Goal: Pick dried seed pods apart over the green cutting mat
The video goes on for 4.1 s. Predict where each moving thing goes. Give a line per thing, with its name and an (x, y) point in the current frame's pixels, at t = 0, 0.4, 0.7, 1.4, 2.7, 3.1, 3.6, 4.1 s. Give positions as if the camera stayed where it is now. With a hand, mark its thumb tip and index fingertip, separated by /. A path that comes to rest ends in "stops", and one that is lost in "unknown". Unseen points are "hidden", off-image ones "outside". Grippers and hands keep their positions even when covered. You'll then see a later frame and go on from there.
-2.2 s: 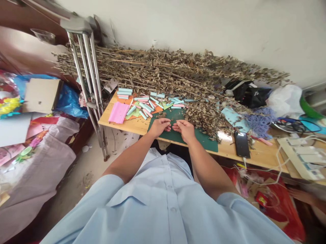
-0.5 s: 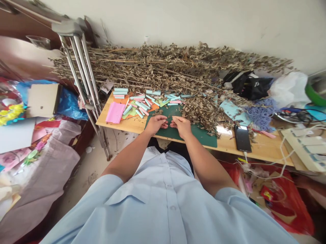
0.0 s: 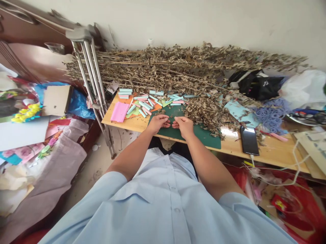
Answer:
left hand: (169, 119)/(169, 118) (170, 122)/(169, 117) (171, 122)/(170, 118) (170, 120)/(169, 122) (172, 119)/(174, 120) (172, 121)/(173, 117) (155, 119)/(156, 118) (158, 117)/(157, 115)
right hand: (174, 117)/(175, 119) (175, 116)/(177, 119) (175, 116)/(176, 119) (171, 117)/(172, 116) (186, 128)/(183, 126) stops

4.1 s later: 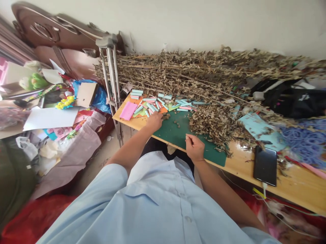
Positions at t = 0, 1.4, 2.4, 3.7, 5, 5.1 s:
left hand: (162, 120)/(162, 118) (165, 129)/(167, 129) (155, 125)/(156, 126) (161, 130)/(162, 131) (169, 130)/(171, 129) (169, 130)/(171, 130)
right hand: (188, 137)/(186, 135) (182, 135)/(180, 133) (156, 143)/(158, 131) (165, 148)/(162, 144) (168, 128)/(170, 128) (168, 129)/(170, 129)

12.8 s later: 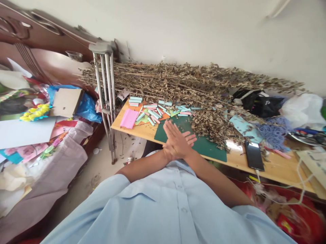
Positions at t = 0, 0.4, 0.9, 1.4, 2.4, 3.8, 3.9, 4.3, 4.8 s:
small dried brown plant piece: hidden hidden hidden hidden (177, 141) (175, 134) (175, 134) (176, 135) (174, 134)
right hand: (163, 146)/(165, 127) (164, 148)/(165, 127) (168, 143)/(171, 125) (165, 148)/(168, 128) (178, 146)/(175, 138) (176, 137)/(175, 132) (176, 137)/(175, 133) (177, 136)/(176, 135) (179, 133)/(179, 133)

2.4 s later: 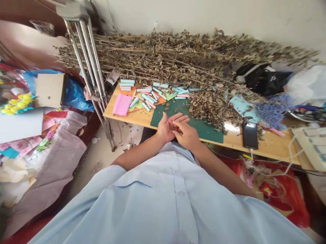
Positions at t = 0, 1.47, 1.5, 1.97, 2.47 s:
small dried brown plant piece: (173, 126) (172, 118) stops
left hand: (165, 112)/(182, 113) (172, 119)/(171, 118) (172, 119)/(172, 118) (174, 121)/(172, 120) (168, 121)/(171, 120)
right hand: (174, 131)/(171, 123) (173, 122)/(171, 117) (173, 122)/(171, 118) (173, 121)/(173, 120) (175, 118)/(176, 118)

